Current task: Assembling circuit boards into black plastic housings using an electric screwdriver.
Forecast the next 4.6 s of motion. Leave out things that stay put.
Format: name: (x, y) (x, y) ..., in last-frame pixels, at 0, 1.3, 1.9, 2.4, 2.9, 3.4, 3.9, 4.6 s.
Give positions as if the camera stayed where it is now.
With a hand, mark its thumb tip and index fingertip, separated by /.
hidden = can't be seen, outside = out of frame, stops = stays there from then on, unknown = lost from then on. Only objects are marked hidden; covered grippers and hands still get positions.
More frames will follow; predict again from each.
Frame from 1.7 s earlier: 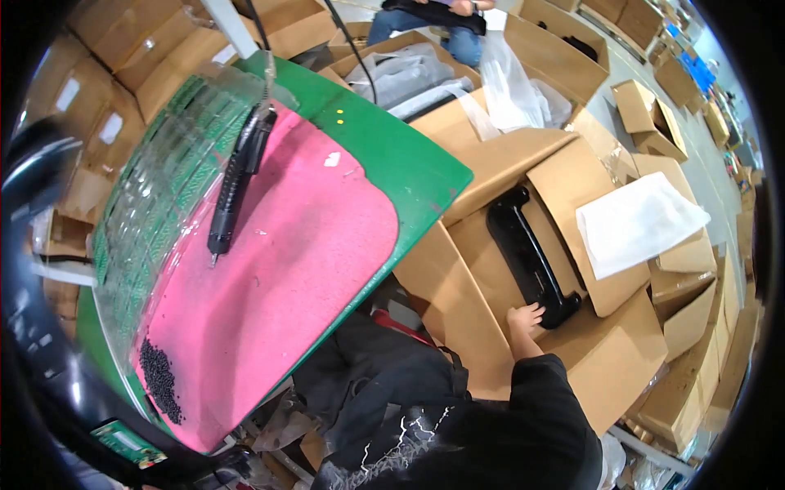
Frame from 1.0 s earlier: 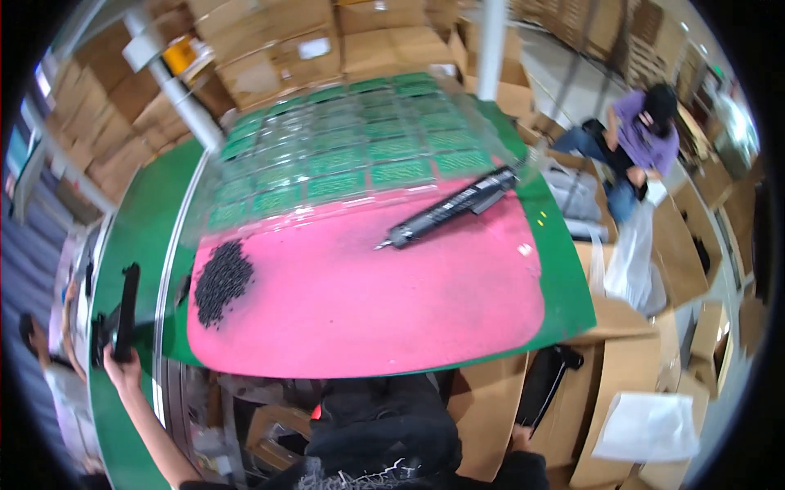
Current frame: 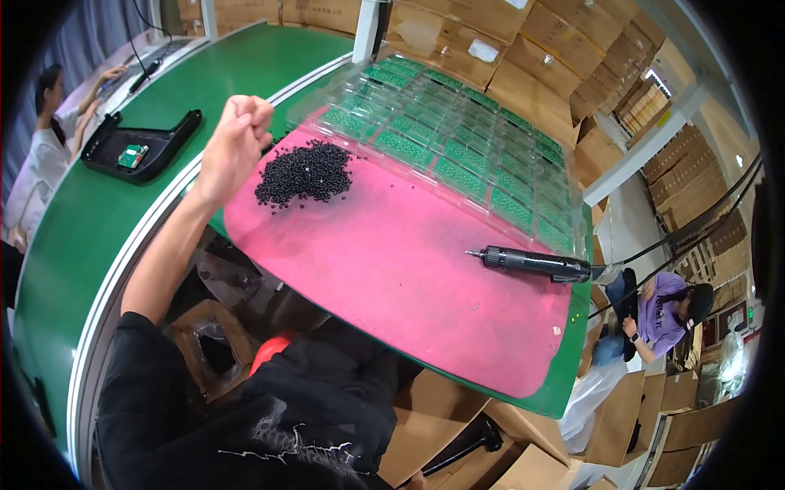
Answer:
black plastic housing: (464, 447) (420, 316) (410, 300) (411, 289) (405, 282) stops
green circuit board: hidden (524, 152) (549, 158) (541, 120) (430, 199) (394, 275) (416, 261) (408, 256)
left hand: (247, 118)/(245, 115) (379, 250)/(394, 239) (375, 234)/(387, 225) (383, 228)/(407, 197) (399, 234)/(419, 236) (353, 304)/(386, 306) (362, 286)/(404, 249) (355, 280)/(388, 243)
right hand: (442, 465)/(451, 472) (448, 338)/(452, 322) (553, 175)/(555, 168) (545, 161)/(548, 129) (459, 255)/(507, 191) (430, 325)/(439, 308) (439, 327)/(461, 283) (438, 315)/(451, 271)

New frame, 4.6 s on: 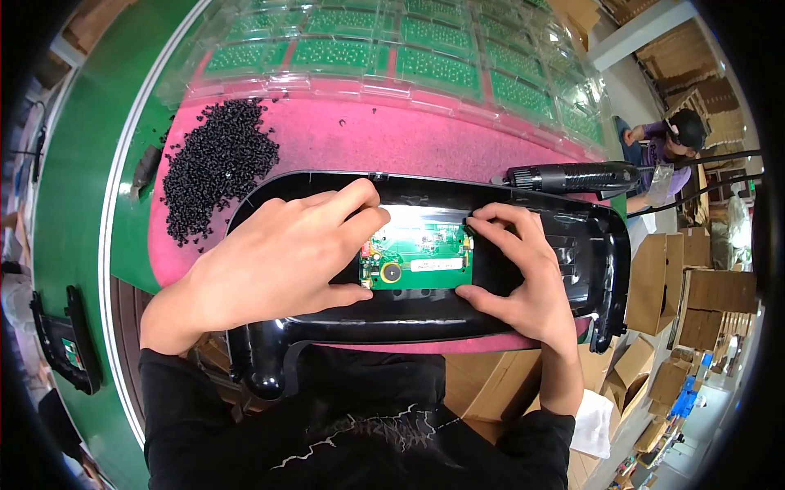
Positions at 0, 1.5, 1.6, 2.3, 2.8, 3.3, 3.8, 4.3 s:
black electric screwdriver: (572, 178) (563, 111) (573, 116) (595, 311) (591, 325) (578, 324) (611, 275) (599, 267)
left hand: (351, 291)/(377, 222) (283, 146)/(284, 133) (287, 135)/(290, 124) (388, 236)/(387, 239) (391, 268)/(384, 247) (382, 313)/(383, 286) (379, 236)/(380, 222) (369, 276)/(375, 259)
right hand: (473, 289)/(477, 225) (590, 109)/(585, 96) (586, 87)/(575, 78) (713, 373)/(695, 277) (662, 450)/(684, 307) (677, 418)/(669, 299) (629, 303)/(623, 207) (598, 279)/(604, 201)

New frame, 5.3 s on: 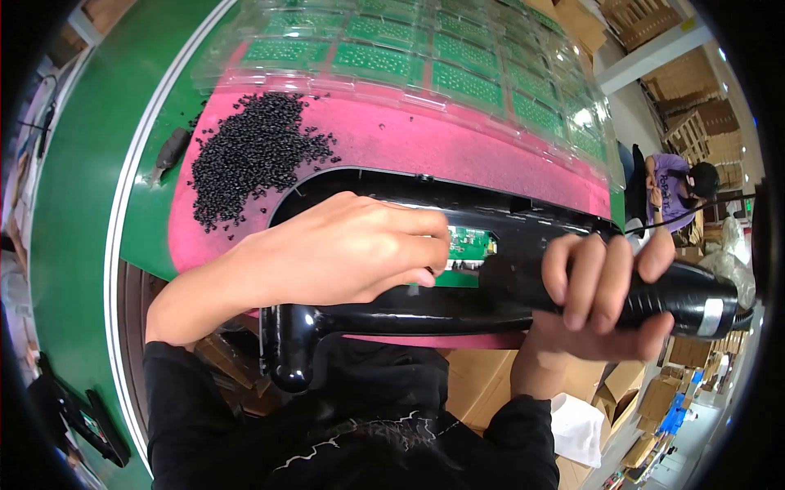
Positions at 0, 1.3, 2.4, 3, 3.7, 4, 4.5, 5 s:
black electric screwdriver: (607, 289) (626, 264) (615, 276) (604, 306) (560, 238) (535, 226) (587, 296) (582, 317)
left hand: (423, 284)/(425, 263) (408, 273)/(409, 259) (418, 273)/(416, 259) (422, 254)/(426, 235) (408, 193)/(401, 188) (406, 207)/(410, 193) (424, 263)/(422, 246) (428, 270)/(422, 249)
right hand: (676, 335)/(658, 262) (631, 266)/(626, 208) (638, 299)/(635, 205) (678, 401)/(697, 270) (565, 242)/(542, 168) (496, 237)/(483, 140) (673, 366)/(666, 252) (647, 409)/(663, 282)

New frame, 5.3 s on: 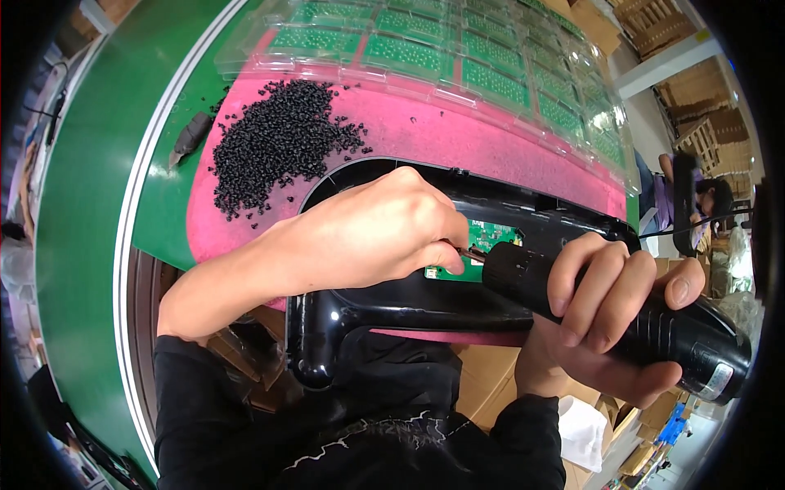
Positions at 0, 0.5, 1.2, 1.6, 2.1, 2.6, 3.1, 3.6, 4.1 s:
black electric screwdriver: (613, 312) (597, 285) (603, 300) (604, 309) (595, 286) (598, 299) (628, 320) (618, 344) (642, 315)
left hand: (459, 268)/(455, 242) (445, 222)/(455, 207) (432, 267)/(441, 248) (440, 261)/(445, 245) (450, 233)/(457, 219) (437, 243)/(462, 221) (459, 257)/(489, 236) (465, 281)/(485, 260) (452, 288)/(494, 234)
right hand: (661, 404)/(685, 286) (611, 352)/(595, 233) (647, 378)/(641, 265) (647, 396)/(656, 284) (617, 357)/(600, 240) (617, 391)/(614, 236) (695, 405)/(705, 281) (669, 425)/(691, 328) (687, 370)/(685, 270)

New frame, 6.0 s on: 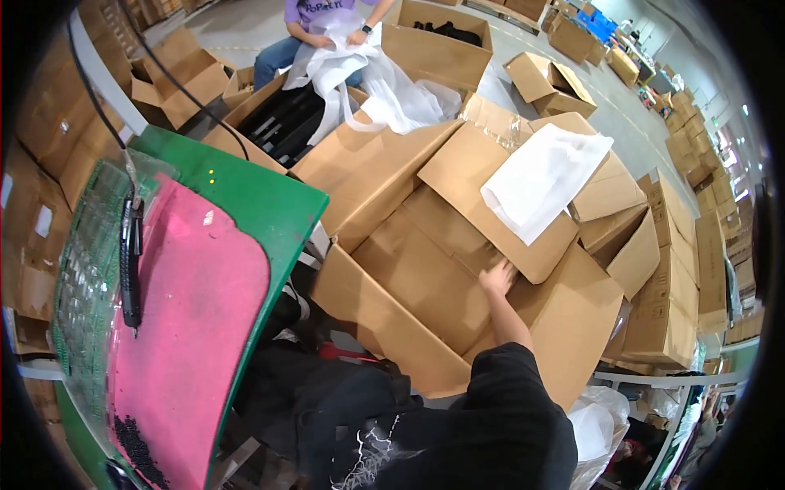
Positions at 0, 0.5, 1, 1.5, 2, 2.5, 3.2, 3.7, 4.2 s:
black plastic housing: hidden (498, 197) (497, 197) (495, 196) (494, 195) (479, 200) (510, 134) (225, 344) (189, 375)
right hand: (484, 271)/(502, 263) (528, 205)/(532, 194) (400, 199)/(401, 186) (449, 249)/(457, 241) (535, 192)/(550, 191) (513, 197)/(522, 183) (547, 222)/(552, 214) (288, 369)/(286, 354) (74, 366)/(64, 360)

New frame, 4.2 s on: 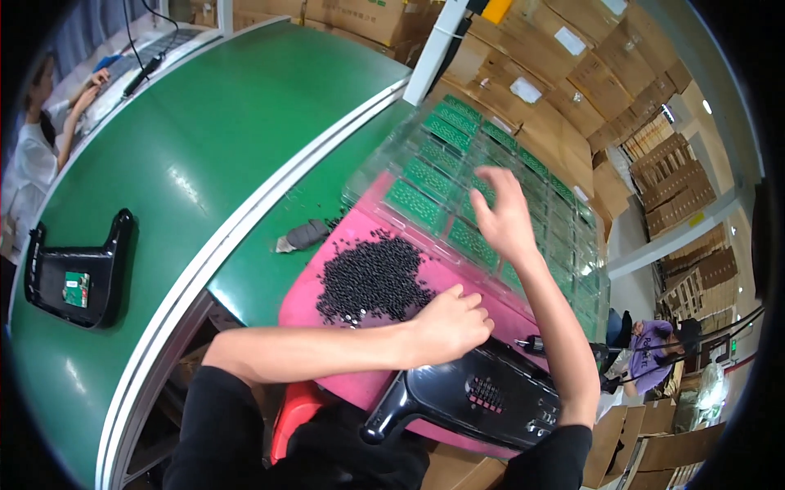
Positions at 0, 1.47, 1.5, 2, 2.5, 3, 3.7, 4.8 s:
black plastic housing: (481, 392) (469, 375) stops
green circuit board: hidden (468, 422) (467, 423) (483, 399) (485, 372) (482, 371) stops
black electric screwdriver: (583, 352) (583, 352) (583, 352) (583, 352) (583, 352) (583, 352) (583, 352) (571, 389)
left hand: (467, 339)/(475, 326) (426, 413)/(456, 415) (429, 413)/(458, 415) (432, 401)/(475, 369) (430, 378)/(463, 344) (432, 379)/(465, 346) (411, 282)/(426, 269) (467, 338)/(469, 336)
right hand: (477, 194)/(483, 174) (482, 428)/(499, 415) (482, 429)/(497, 417) (491, 424)/(508, 399) (491, 401)/(513, 373) (489, 401)/(510, 372) (611, 354)/(608, 351) (634, 416)/(618, 377)

